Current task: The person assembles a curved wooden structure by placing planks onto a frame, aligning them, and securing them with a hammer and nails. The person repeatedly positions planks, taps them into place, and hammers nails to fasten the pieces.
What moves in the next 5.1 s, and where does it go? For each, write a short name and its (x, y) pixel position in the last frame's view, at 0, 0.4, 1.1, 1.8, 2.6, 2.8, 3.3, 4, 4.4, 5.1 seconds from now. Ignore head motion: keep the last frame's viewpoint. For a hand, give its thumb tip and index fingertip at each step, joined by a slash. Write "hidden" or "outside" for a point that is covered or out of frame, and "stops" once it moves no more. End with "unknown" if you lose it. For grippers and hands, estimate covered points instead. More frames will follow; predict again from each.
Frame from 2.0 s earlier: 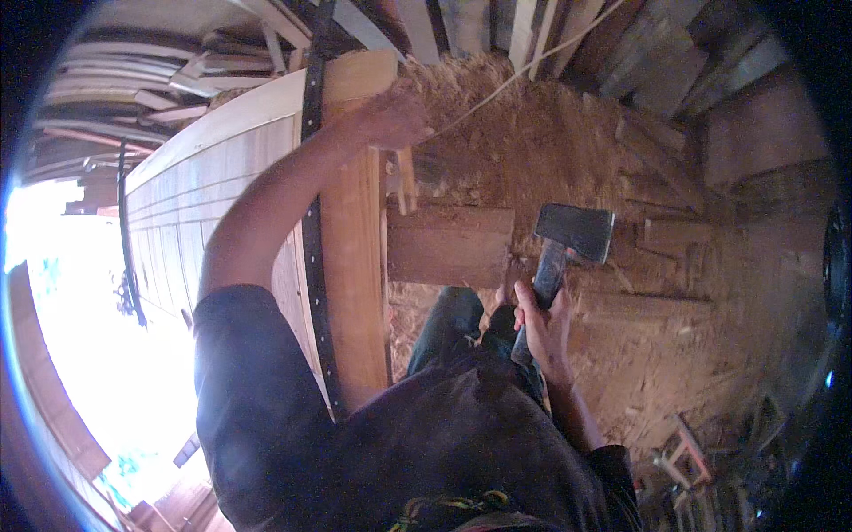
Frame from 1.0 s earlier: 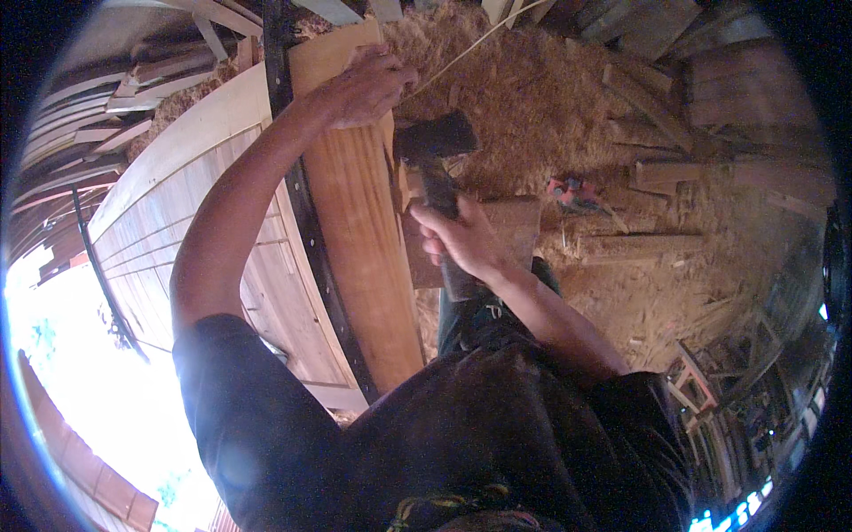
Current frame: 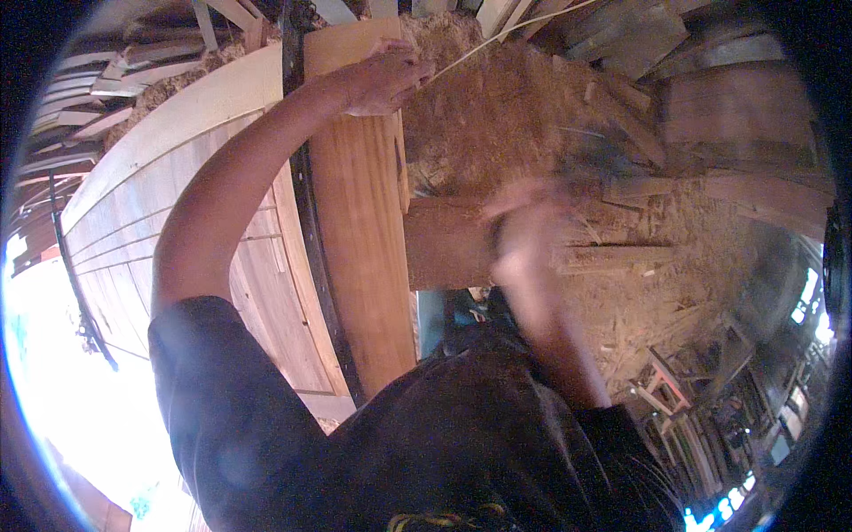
heavy steel hammer with dark handle: (559, 213) (542, 219) (535, 255) (414, 144) (486, 142) (542, 209) (511, 243) (511, 234) (514, 214) (510, 224)
short light wooden block: (401, 162) (446, 157) (362, 207) (235, 157) (236, 154) (225, 156) (247, 251) (249, 225) (236, 256) (236, 256)
left hand: (411, 83)/(419, 74) (438, 95)/(438, 84) (264, 193)/(277, 183) (189, 192)/(204, 186) (196, 186)/(207, 182) (186, 198)/(198, 189) (215, 269)/(217, 264) (220, 255)/(218, 246) (229, 325)/(224, 315) (276, 377)/(271, 377)
right hand: (568, 186)/(559, 195) (524, 260)/(524, 269) (528, 283)/(527, 283) (399, 148)/(406, 159) (475, 157)/(481, 175) (531, 244)/(538, 246) (510, 290)/(521, 282) (512, 270)/(512, 267) (520, 258)/(523, 248) (512, 263)/(516, 259)

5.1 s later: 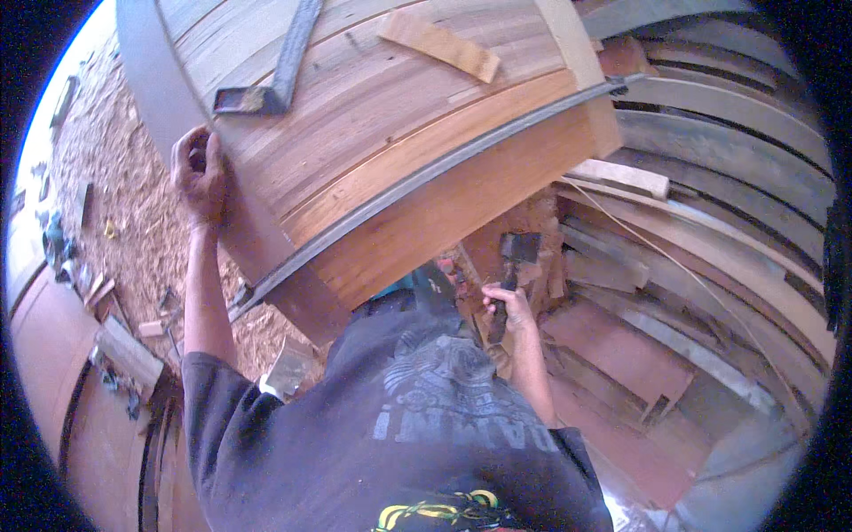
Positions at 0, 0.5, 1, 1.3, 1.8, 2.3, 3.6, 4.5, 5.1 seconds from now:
heavy steel hammer with dark handle: (513, 270) (508, 270) (509, 267) (506, 267) (482, 338) (439, 355) (387, 366) (368, 302) (359, 299)
left hand: (212, 135)/(204, 128) (347, 191)/(350, 174) (352, 179)/(346, 159) (349, 170)/(339, 151) (360, 154)/(346, 127) (357, 145)/(352, 121) (309, 154)/(321, 130) (267, 180)/(269, 167) (270, 175)/(268, 164)
right hand: (487, 290)/(485, 290) (481, 289)/(481, 291) (478, 283)/(476, 288) (477, 276)/(473, 289) (472, 331)/(466, 336) (435, 345)/(426, 349) (388, 355)/(377, 358) (355, 299)/(357, 303) (331, 286)/(338, 294)

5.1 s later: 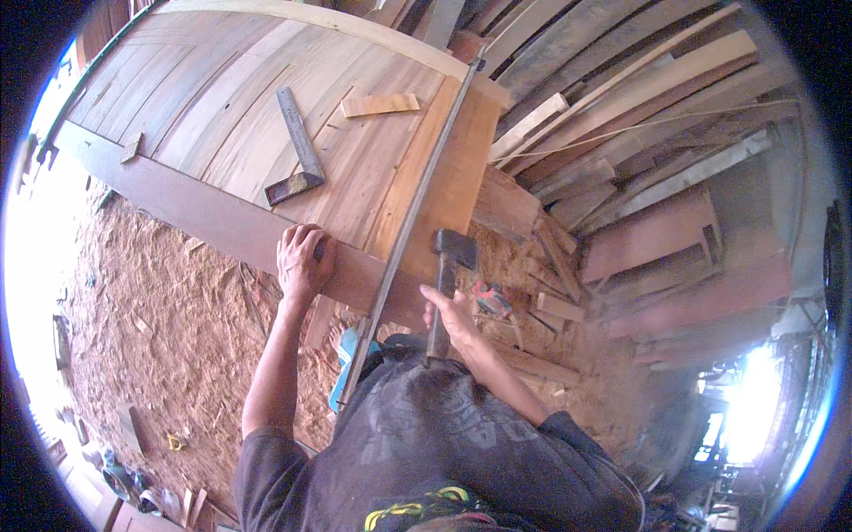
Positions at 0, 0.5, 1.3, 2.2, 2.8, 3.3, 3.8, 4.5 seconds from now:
heavy steel hammer with dark handle: (447, 275) (448, 275) (500, 376) (320, 248) (296, 261) stops
long metal bar clamp: (406, 229) (406, 229) (406, 229) (378, 243) (388, 273) (366, 303) (380, 285) (375, 313)
left hand: (328, 242)/(323, 236) (324, 239)/(319, 232) (306, 243)/(305, 236) (309, 426)/(308, 420) (338, 458)/(330, 442) (318, 448)/(308, 436) (316, 441)/(308, 433) (330, 449)/(315, 442)
right hand: (422, 288)/(430, 297) (420, 286)/(427, 296) (482, 368)/(480, 384) (302, 256)/(306, 263) (343, 449)/(342, 438) (372, 468)/(370, 464) (328, 435)/(332, 426) (354, 419)/(359, 415)

